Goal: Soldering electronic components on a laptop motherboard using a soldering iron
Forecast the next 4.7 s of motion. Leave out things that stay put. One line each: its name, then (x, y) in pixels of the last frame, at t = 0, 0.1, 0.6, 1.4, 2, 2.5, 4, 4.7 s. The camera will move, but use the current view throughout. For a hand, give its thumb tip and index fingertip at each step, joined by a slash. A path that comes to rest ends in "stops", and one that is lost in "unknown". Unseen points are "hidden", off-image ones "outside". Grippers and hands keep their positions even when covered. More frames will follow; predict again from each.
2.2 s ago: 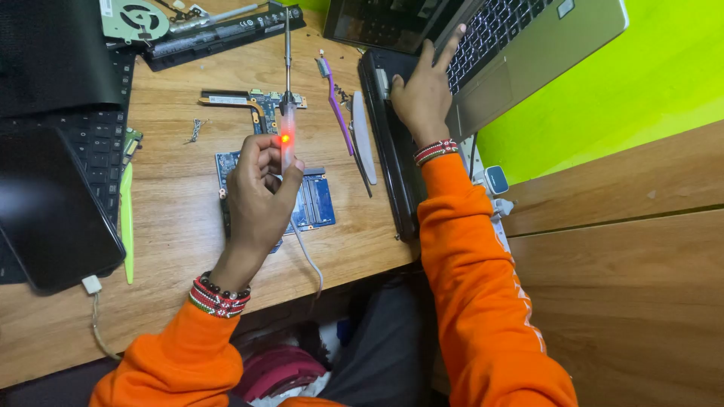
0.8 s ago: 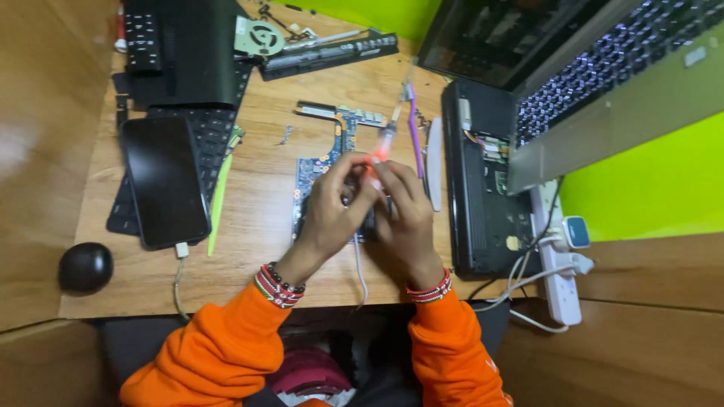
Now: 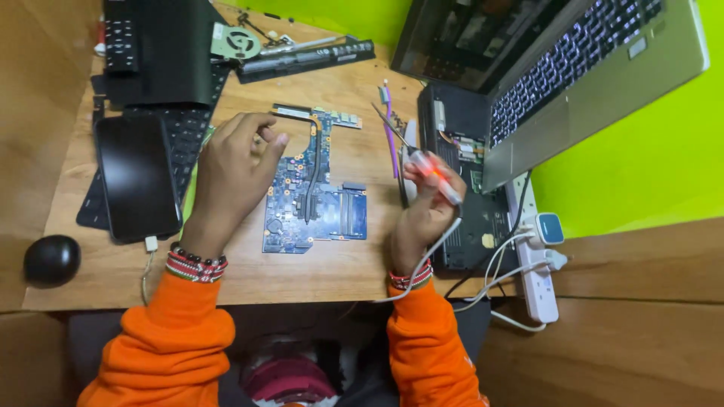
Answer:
soldering iron with red light: (421, 159) (427, 162) (419, 172) (417, 183) (407, 187) (414, 173) (374, 213) (362, 209)
blue laptop motherboard: (315, 190) (315, 190) (315, 190) (315, 190) (315, 190) (315, 190) (277, 135) (266, 130)
left hand: (287, 139)/(277, 123) (296, 153)/(286, 124) (284, 163)/(287, 146) (284, 167)/(286, 150) (305, 194)/(286, 154) (304, 186)/(288, 153) (271, 124)/(268, 102) (263, 116)/(259, 96)
right hand: (434, 177)/(437, 173) (436, 173)/(442, 173) (404, 172)/(419, 168) (410, 177)/(415, 183) (413, 176)/(412, 185) (410, 173)/(418, 167) (363, 225)/(383, 221) (358, 218)/(366, 208)

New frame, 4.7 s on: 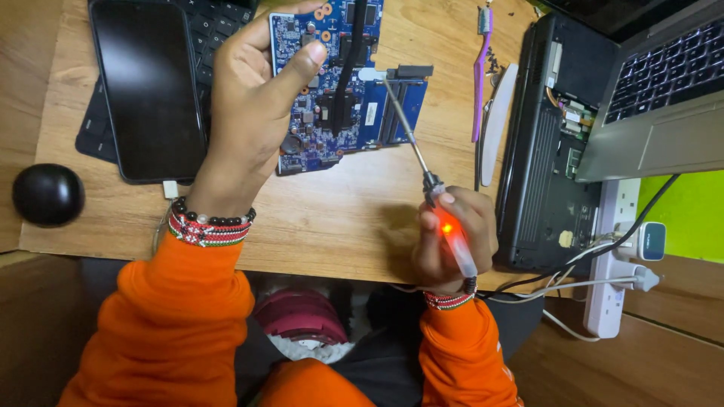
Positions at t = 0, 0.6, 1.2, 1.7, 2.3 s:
soldering iron with red light: (439, 200) (425, 201) stops
left hand: (325, 45)/(321, 10) (328, 50)/(327, 21) stops

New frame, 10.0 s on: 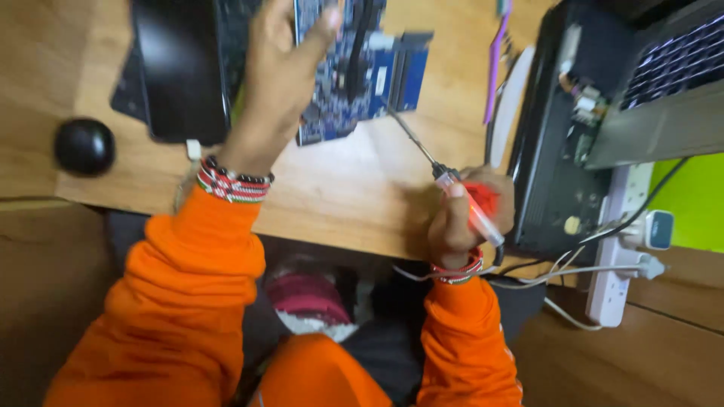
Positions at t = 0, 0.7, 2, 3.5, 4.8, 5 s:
soldering iron with red light: (450, 184) (497, 154) (536, 164) stops
blue laptop motherboard: hidden (409, 63) (560, 36) (576, 41) (438, 175) (428, 188)
right hand: (459, 185)/(465, 185) (486, 162)/(505, 153) (533, 158)/(547, 164) (533, 157)/(546, 155) (532, 159)/(549, 158) (540, 158)/(556, 158)

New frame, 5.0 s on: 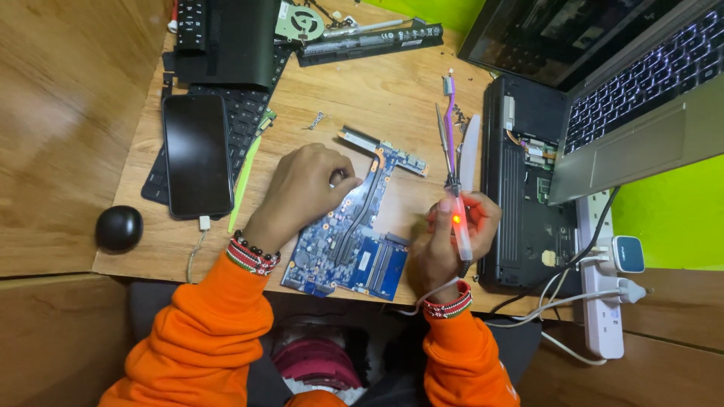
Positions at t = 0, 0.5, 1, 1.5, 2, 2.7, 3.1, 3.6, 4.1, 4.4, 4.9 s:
soldering iron with red light: (455, 200) (455, 199) (455, 195) (454, 191) (443, 189) (432, 191) (422, 190) (425, 188) (463, 184) (465, 187) (450, 187)
small coil of solder wire: (316, 121) (316, 121) (337, 141) (361, 164) (390, 191) (392, 189) (392, 195) (388, 193) (391, 187) (393, 184) (396, 179)
left hand: (353, 185)/(350, 183) (318, 150)/(311, 116) (321, 139)/(320, 124) (304, 139)/(310, 133) (382, 191)/(393, 170) (395, 199)/(402, 174) (396, 195)/(392, 194) (389, 197)/(393, 195) (373, 155)/(373, 159) (392, 161)/(391, 128) (399, 200)/(403, 158)
right hand: (452, 198)/(468, 197) (448, 196)/(464, 193) (450, 193)/(465, 191) (443, 187)/(458, 183) (430, 196)/(435, 176) (411, 199)/(425, 183) (406, 196)/(411, 178) (409, 193)/(412, 175) (450, 186)/(456, 171) (456, 189)/(460, 171) (416, 192)/(427, 182)

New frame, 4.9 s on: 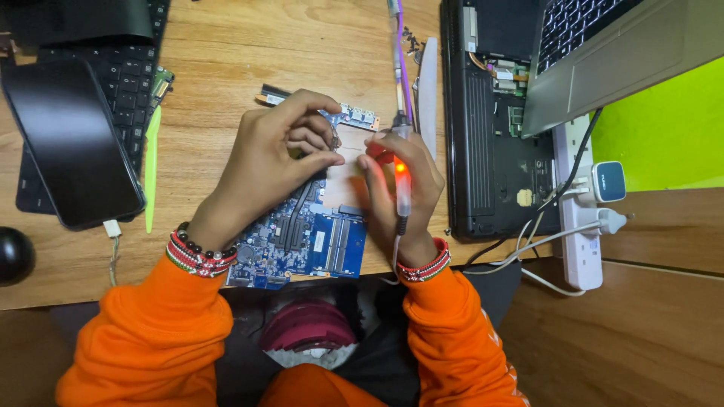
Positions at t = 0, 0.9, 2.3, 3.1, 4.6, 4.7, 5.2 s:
soldering iron with red light: (402, 142) (390, 146) (382, 149) (380, 152) (403, 155) (401, 155) (390, 158)
small coil of solder wire: (337, 141) (346, 143) (337, 156) (344, 154) (358, 163) stops
left hand: (346, 166)/(340, 114) (331, 147)/(324, 122) (336, 142)/(343, 140) (342, 171)/(343, 154) (353, 183)/(360, 182) (353, 181)/(359, 178) (349, 163)/(356, 158)
right hand: (363, 154)/(373, 141) (360, 157)/(364, 144) (355, 164)/(358, 150) (346, 163)/(350, 159) (366, 162)/(380, 157) (363, 162)/(377, 158) (359, 166)/(365, 165)

